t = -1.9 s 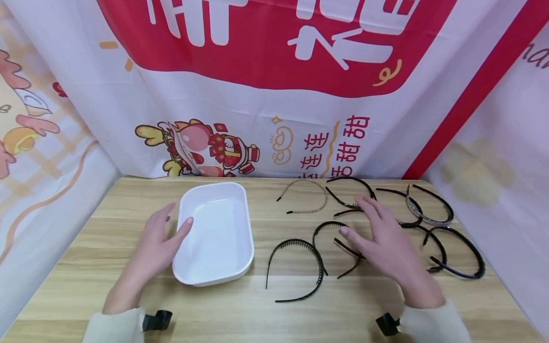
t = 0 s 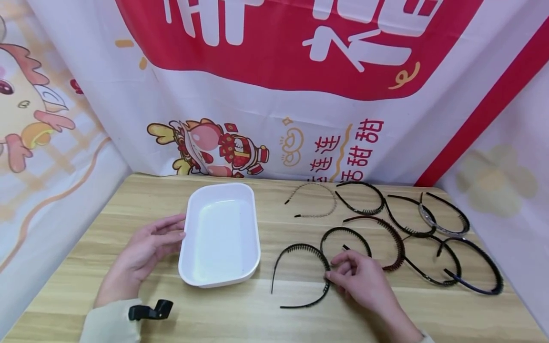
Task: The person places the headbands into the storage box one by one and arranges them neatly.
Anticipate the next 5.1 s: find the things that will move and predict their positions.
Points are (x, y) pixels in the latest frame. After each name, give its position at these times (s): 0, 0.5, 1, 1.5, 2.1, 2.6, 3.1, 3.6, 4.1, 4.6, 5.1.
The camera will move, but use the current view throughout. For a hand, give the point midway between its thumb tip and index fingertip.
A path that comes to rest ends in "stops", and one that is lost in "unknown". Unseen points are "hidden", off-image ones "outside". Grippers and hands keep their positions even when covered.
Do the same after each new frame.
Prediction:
black toothed headband: (301, 272) (301, 272) (301, 273) (305, 278) (306, 277) (304, 271) (304, 271) (306, 256) (296, 237) (258, 217) (226, 213)
right hand: (324, 268) (324, 270) (323, 273) (325, 272) (325, 266) (323, 261) (324, 260) (328, 248) (318, 230) (280, 209) (246, 200)

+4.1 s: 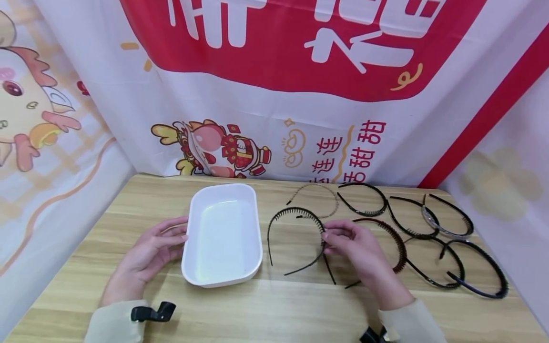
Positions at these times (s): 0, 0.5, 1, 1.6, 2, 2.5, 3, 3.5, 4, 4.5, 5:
black toothed headband: (297, 237) (260, 217) (228, 213) (220, 219) (219, 219) (220, 219) (218, 217) (220, 217) (220, 218) (220, 220) (226, 226)
right hand: (319, 230) (282, 209) (248, 201) (233, 203) (232, 206) (233, 205) (232, 202) (234, 200) (235, 202) stops

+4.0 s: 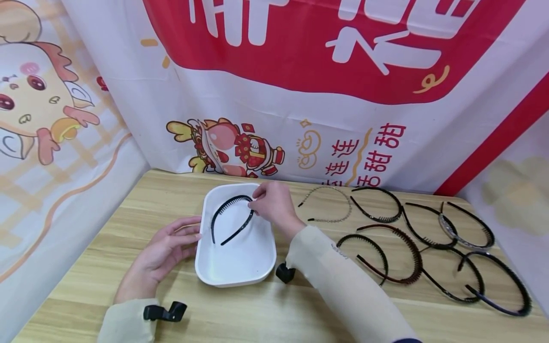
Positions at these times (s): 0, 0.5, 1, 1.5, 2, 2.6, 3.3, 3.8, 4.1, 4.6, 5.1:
right hand: (248, 202) (248, 204) (249, 204) (255, 198) (304, 211) (357, 232) (399, 259) (414, 272) (413, 274) (405, 275) (401, 273)

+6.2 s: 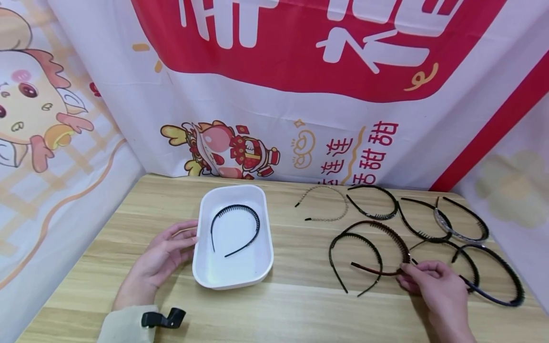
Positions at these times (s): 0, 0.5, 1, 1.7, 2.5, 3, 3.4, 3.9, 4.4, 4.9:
dark red toothed headband: (377, 248) (372, 246) (369, 246) (367, 247) (365, 241) (358, 237) (356, 235) (354, 237) (346, 232) (335, 229)
right hand: (401, 264) (396, 257) (395, 257) (391, 257) (390, 253) (383, 249) (381, 249) (380, 248) (372, 242) (362, 237)

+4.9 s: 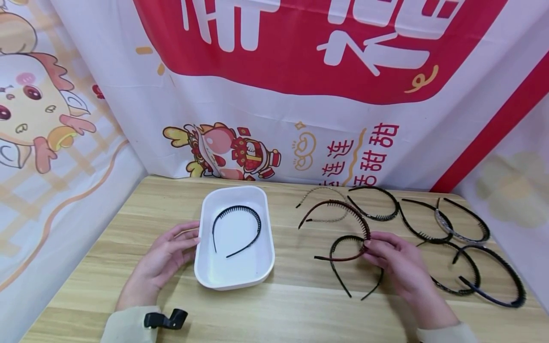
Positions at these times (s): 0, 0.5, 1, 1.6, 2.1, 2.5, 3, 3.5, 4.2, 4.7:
dark red toothed headband: (336, 230) (327, 229) (322, 229) (320, 231) (319, 231) (313, 229) (309, 228) (300, 227) (272, 226) (244, 221)
right hand: (362, 237) (353, 236) (347, 236) (346, 238) (345, 237) (339, 233) (334, 232) (327, 229) (300, 224) (271, 213)

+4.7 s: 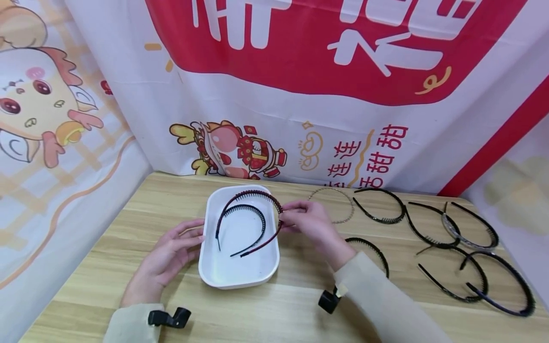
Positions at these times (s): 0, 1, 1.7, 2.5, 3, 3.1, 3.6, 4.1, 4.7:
dark red toothed headband: (250, 220) (241, 220) (239, 220) (239, 222) stops
right hand: (277, 213) (262, 206) (258, 209) stops

